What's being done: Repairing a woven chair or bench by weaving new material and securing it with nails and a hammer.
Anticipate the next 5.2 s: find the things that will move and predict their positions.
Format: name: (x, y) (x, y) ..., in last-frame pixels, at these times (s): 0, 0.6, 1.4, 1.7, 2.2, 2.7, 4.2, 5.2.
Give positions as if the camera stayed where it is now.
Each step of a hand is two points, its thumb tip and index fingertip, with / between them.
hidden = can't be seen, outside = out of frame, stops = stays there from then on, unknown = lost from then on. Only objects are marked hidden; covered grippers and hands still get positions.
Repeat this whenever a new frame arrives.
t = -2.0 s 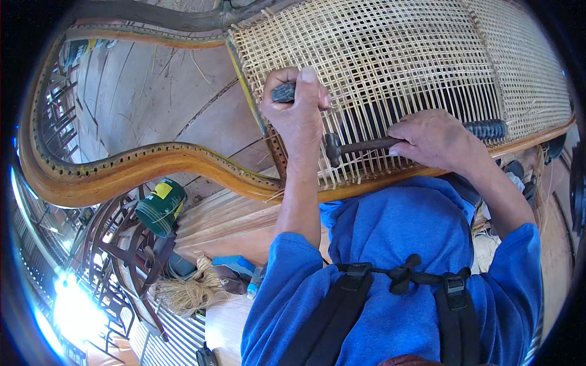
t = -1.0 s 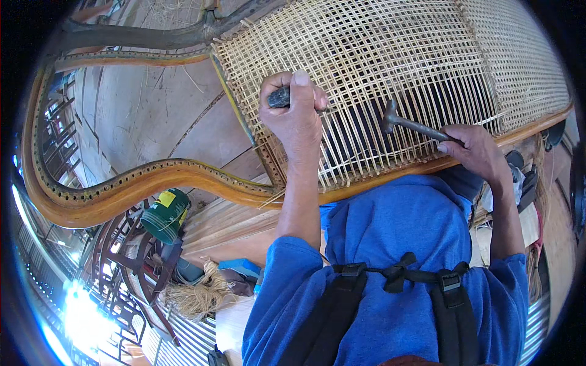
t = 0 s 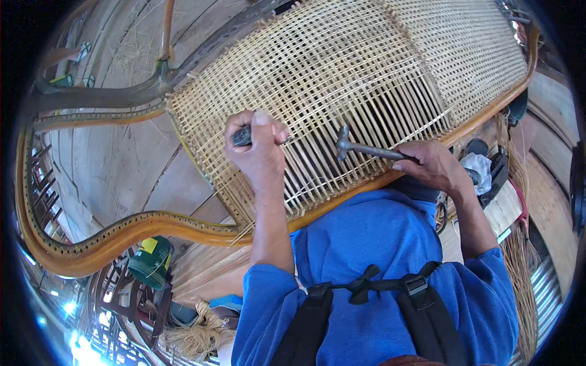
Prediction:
hammer with black wrapped grip: (396, 156) (392, 150) (398, 138) (426, 150) hidden hidden hidden hidden
knife with black wrapped handle: (244, 136) (267, 120) (287, 96) (276, 119) (462, 184) (448, 104) (263, 206) (253, 205)
left hand: (257, 113)/(254, 119) (284, 96)/(279, 102) (306, 73)/(300, 81) (306, 96)/(296, 100) (460, 246)/(469, 244) (269, 177)/(236, 163) (218, 191)/(213, 183) (228, 202)/(212, 186)
right hand: (399, 168)/(403, 158) (385, 156)/(394, 149) (394, 149)/(400, 140) (429, 158)/(432, 153) (436, 179)/(435, 175) (455, 122)/(444, 121) (249, 198)/(259, 208) (243, 195)/(248, 208)

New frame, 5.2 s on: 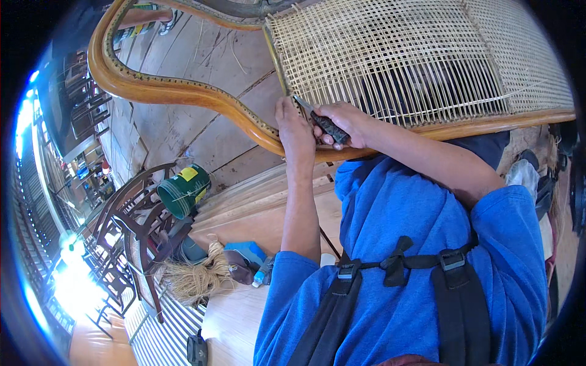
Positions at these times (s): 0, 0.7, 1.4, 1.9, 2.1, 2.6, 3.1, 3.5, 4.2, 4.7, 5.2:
knife with black wrapped handle: (321, 121) (354, 116) (367, 112) (338, 102) (411, 104) hidden hidden hidden hidden hidden hidden
metal cutters with black looped handle: (485, 217) (485, 217) (485, 217) (485, 217) (485, 217) (485, 217) (485, 217) (484, 228) (508, 216) (357, 147) (342, 148)
left hand: (296, 117)/(287, 97) (287, 106)/(281, 96) (291, 95)/(292, 92) (293, 97)/(290, 90) (296, 101)/(291, 94) (282, 95)/(277, 94) (293, 105)/(289, 103) (294, 102)/(293, 100) (292, 97)/(291, 97) (285, 97)/(288, 95) (286, 100)/(286, 99)
right hand: (316, 109)/(315, 122) (347, 105)/(350, 121) (360, 102)/(363, 117) (344, 106)/(348, 102) (418, 108)/(412, 110) (481, 207)/(487, 201) (479, 213)/(485, 209) (482, 232)/(485, 230) (513, 195)/(502, 182) (312, 118)/(326, 134) (300, 119)/(312, 133)

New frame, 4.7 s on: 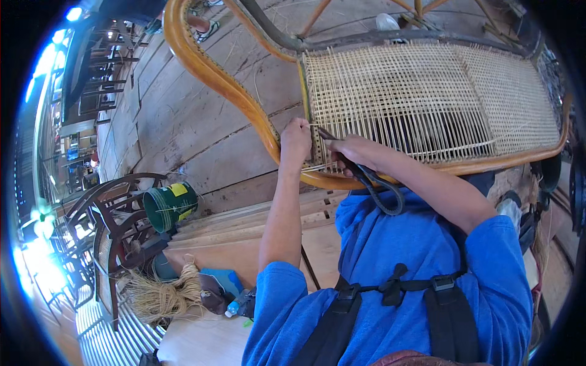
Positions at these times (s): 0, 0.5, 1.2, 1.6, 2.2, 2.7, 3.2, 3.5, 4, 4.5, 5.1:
metal cutters with black looped handle: (363, 174) (349, 173) (356, 172) (351, 170) (350, 172) (350, 174) (350, 173) (374, 160) (493, 180) (485, 244) (475, 259)
left hand: (303, 125)/(304, 124) (303, 127)/(303, 127) (305, 137)/(304, 125) (308, 129)/(305, 124) (312, 138)/(312, 128) (316, 143)/(314, 135) (308, 145)/(304, 134) (303, 130)/(306, 132) (309, 126)/(314, 126) (305, 128)/(312, 127) (306, 132)/(300, 128)
right hand: (327, 143)/(337, 160) (314, 145)/(323, 158) (324, 141)/(327, 155) (320, 140)/(324, 154) (323, 141)/(325, 156) (323, 139)/(324, 155) (322, 136)/(322, 154) (345, 121)/(344, 139) (497, 145)/(481, 153) (493, 219)/(485, 222) (480, 235)/(477, 243)

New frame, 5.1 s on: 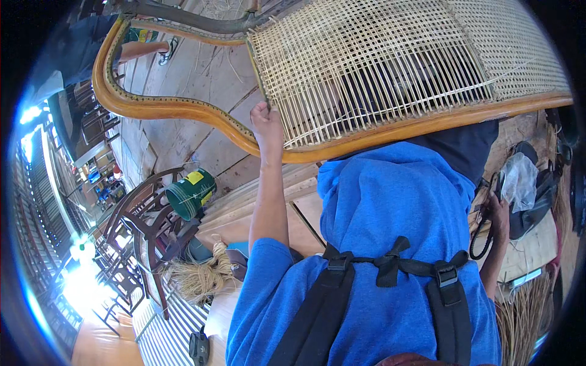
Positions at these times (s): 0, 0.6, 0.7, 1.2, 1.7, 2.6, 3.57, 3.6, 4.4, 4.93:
left hand: (271, 108)/(266, 105) (269, 109)/(268, 107) (267, 108)/(266, 107) (276, 105)/(275, 100) (278, 97)/(278, 105) (271, 96)/(270, 94) (232, 109)/(228, 103) (237, 107)/(232, 100) (278, 102)/(284, 94) (258, 98)/(269, 94)
right hand: (490, 192)/(488, 200) (486, 170)/(487, 165) (445, 132)/(446, 125) (305, 95)/(305, 91) (292, 92)/(292, 87) (288, 97)/(283, 92) (285, 85)/(286, 80) (290, 80)/(290, 74) (518, 113)/(515, 104) (489, 203)/(488, 200)

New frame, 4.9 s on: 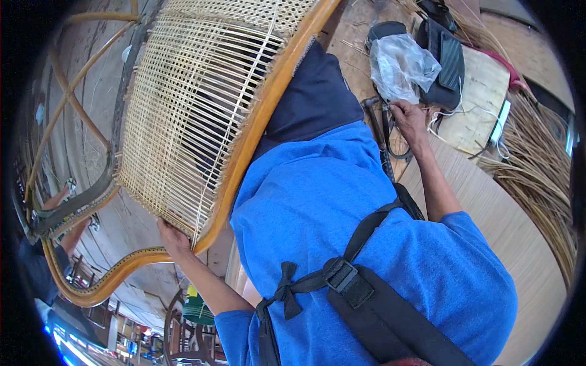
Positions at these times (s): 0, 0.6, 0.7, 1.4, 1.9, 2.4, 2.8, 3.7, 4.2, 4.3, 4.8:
thin metal awl: hidden hidden hidden (322, 103) (141, 197) (150, 194) (160, 211) hidden hidden hidden (164, 192)
left hand: (163, 215)/(167, 205) (169, 220)/(174, 211) (170, 219)/(175, 210) (176, 212)/(173, 204) (176, 213)/(171, 209) (176, 212)/(169, 210) (173, 214)/(168, 210) (177, 218)/(174, 211) (176, 215)/(171, 210) stops
right hand: (394, 106)/(392, 104) (393, 123)/(396, 121) (393, 123)/(397, 126) (300, 124)/(298, 123) (141, 206)/(144, 206) (149, 201)/(151, 201) (164, 221)/(162, 217) (157, 223)/(153, 218) (109, 240)/(106, 226) (89, 227)/(89, 212) (163, 190)/(166, 184)

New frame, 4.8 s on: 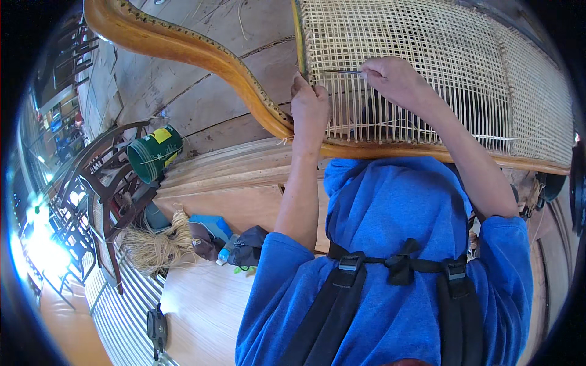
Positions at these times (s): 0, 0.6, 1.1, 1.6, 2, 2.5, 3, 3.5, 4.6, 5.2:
thin metal awl: (357, 72) (356, 76) (383, 101) (369, 72) (374, 70) (381, 66) (436, 98) (446, 87) hidden hidden
left hand: (316, 86)/(303, 76) (323, 85)/(298, 75) (330, 84)/(304, 78) (329, 87)/(295, 76) (323, 84)/(302, 75) (316, 81)/(311, 76) (321, 88)/(314, 77) (379, 93)/(381, 81) (457, 162)/(471, 142) (454, 155)/(466, 141)
right hand: (366, 73)/(365, 71) (364, 77)/(369, 82) (393, 87)/(403, 92) (380, 68)/(389, 74) (395, 90)/(410, 97) (393, 63)/(404, 69) (451, 82)/(459, 91) (456, 77)/(457, 83) (508, 216)/(509, 213) (527, 194)/(527, 193)

